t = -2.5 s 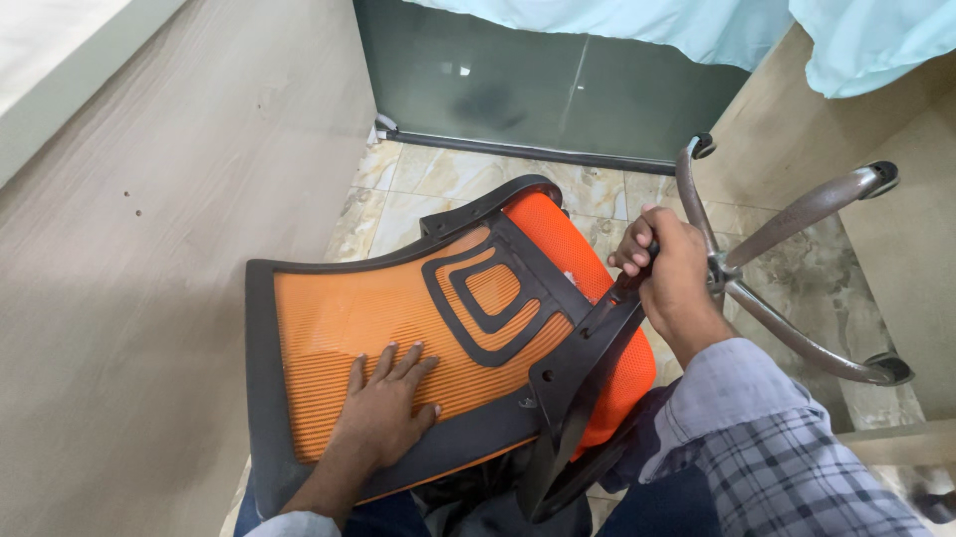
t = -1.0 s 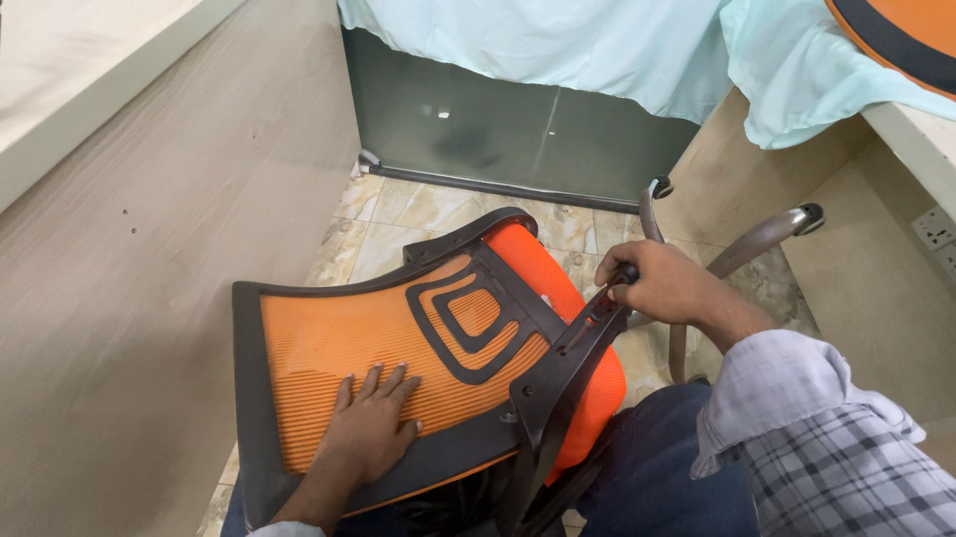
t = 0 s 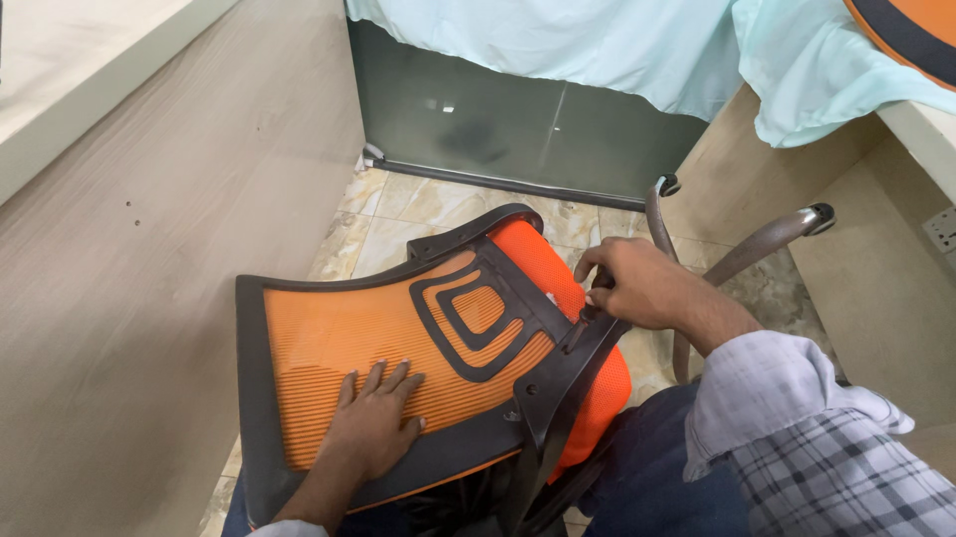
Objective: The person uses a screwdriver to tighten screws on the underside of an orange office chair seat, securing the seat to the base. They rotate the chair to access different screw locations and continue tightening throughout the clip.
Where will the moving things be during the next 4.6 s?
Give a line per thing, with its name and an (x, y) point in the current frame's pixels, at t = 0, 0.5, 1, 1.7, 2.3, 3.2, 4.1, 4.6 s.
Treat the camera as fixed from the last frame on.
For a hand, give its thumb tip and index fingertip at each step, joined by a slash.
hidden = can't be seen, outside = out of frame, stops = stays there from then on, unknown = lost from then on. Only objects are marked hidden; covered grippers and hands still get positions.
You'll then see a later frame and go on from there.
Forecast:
screwdriver with dark red and black handle: (593, 303) (601, 306) (591, 312) (603, 307) (607, 308) (603, 308) (606, 315) (611, 315)
right hand: (599, 297)/(591, 285) (604, 284)/(628, 297) (594, 285)/(600, 275) (605, 302)/(602, 293) (607, 299)/(608, 297) (609, 303)/(614, 297) (615, 307)/(611, 316) (619, 297)/(625, 306)

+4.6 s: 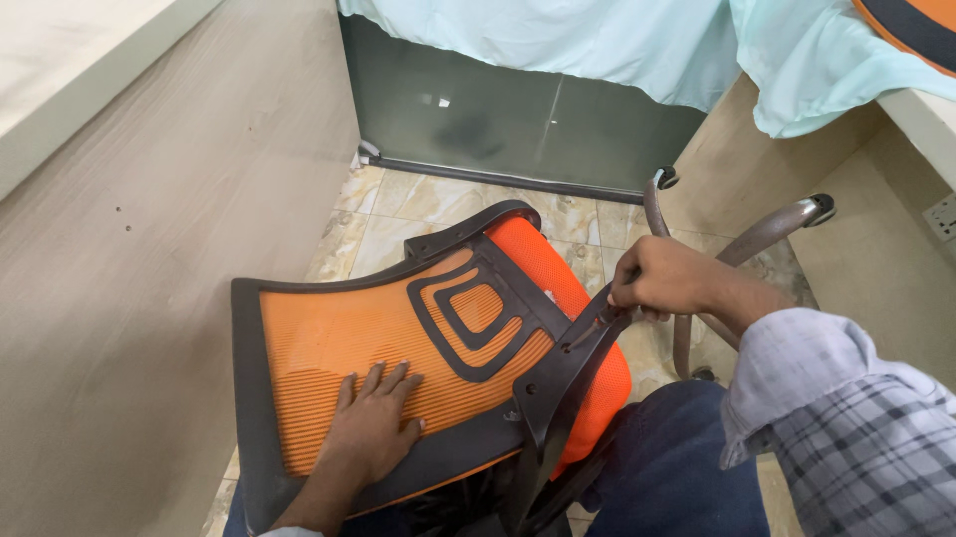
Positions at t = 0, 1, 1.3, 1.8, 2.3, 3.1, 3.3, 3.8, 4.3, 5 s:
screwdriver with dark red and black handle: (608, 313) (606, 311) (610, 312) (613, 295) (604, 293) (605, 292) (602, 289) (602, 288) (594, 285) (591, 280)
right hand: (616, 295)/(622, 304) (626, 244)/(628, 277) (632, 249)/(636, 272) (601, 285)/(630, 294) (598, 292)/(600, 268) (605, 282)/(600, 250) (603, 274)/(610, 244) (613, 271)/(603, 242) (604, 267)/(599, 228) (615, 266)/(597, 224)

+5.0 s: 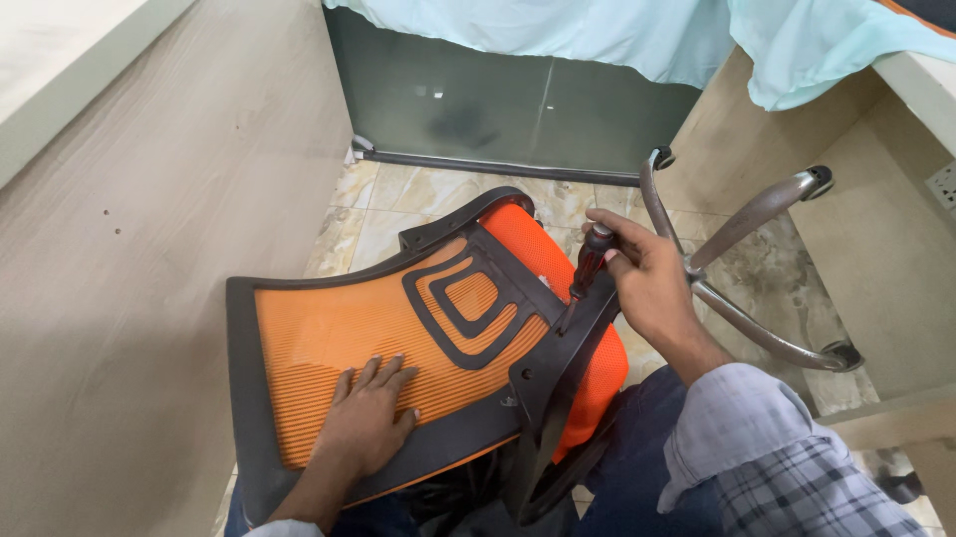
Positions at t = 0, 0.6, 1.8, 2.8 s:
right hand: (610, 253)/(590, 211) (595, 253)/(583, 218) stops

